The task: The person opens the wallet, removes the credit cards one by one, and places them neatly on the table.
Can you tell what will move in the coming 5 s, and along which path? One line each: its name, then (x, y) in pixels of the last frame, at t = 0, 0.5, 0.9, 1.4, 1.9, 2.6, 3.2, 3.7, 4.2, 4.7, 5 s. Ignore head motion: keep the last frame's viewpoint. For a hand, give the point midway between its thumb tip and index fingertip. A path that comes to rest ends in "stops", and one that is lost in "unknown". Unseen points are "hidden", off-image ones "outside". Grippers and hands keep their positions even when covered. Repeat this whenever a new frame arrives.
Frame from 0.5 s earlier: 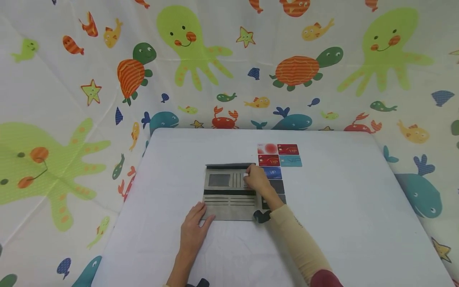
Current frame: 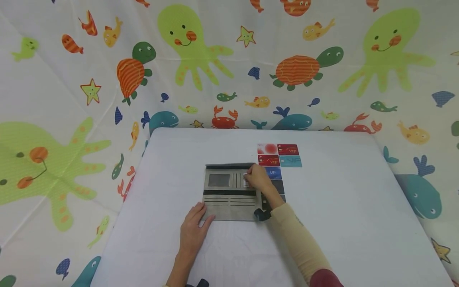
white credit card: (245, 180) (246, 181) (247, 181) (248, 181) (248, 180) (254, 178) (259, 173) (273, 168) (291, 169) (294, 173) (294, 174)
right hand: (242, 176) (244, 178) (246, 178) (248, 178) (248, 179) (258, 176) (265, 171) (280, 169) (298, 171) (302, 174) (301, 175)

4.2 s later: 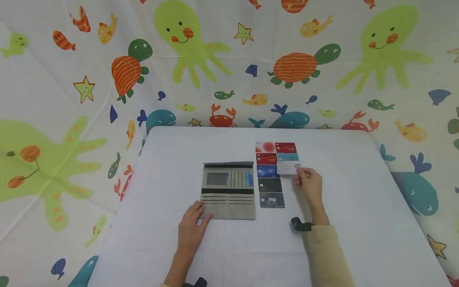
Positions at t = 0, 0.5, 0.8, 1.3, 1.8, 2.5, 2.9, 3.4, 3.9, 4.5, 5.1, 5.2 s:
right hand: (295, 169) (300, 173) (299, 173) (299, 174) (299, 174) (294, 170) (275, 171) (258, 174) (247, 176) (245, 177) stops

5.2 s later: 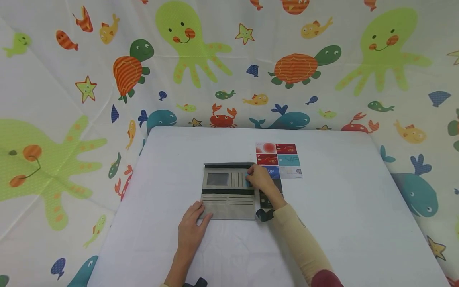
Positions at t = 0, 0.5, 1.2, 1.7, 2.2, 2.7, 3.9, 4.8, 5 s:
teal credit card: (248, 180) (249, 180) (249, 180) (248, 180) (249, 180) (250, 179) (255, 178) (264, 175) (269, 176)
right hand: (243, 176) (244, 176) (245, 177) (244, 178) (246, 177) (251, 178) (257, 180) (269, 176) (275, 178)

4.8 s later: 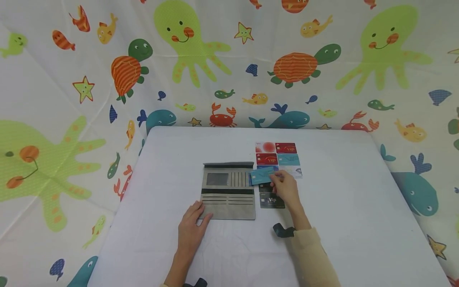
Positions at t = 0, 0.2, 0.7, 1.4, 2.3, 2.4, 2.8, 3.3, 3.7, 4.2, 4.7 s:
teal credit card: (264, 175) (269, 175) (284, 179) (293, 185) stops
right hand: (269, 176) (275, 178) (292, 183) (303, 188) (301, 189) (301, 189) (295, 184) (271, 175) (261, 175) (252, 175) (246, 176)

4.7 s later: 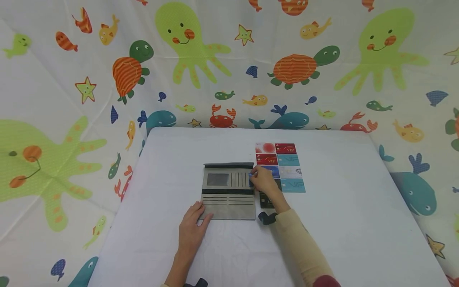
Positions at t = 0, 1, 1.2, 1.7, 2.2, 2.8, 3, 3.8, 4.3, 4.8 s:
blue VIP card: (252, 179) (252, 179) (253, 179) (255, 179) (256, 178) (263, 175) (267, 174) (284, 182) (297, 193) (298, 200)
right hand: (247, 177) (249, 176) (252, 175) (251, 176) (254, 176) (268, 172) (273, 171) (291, 183) (303, 196) (306, 204)

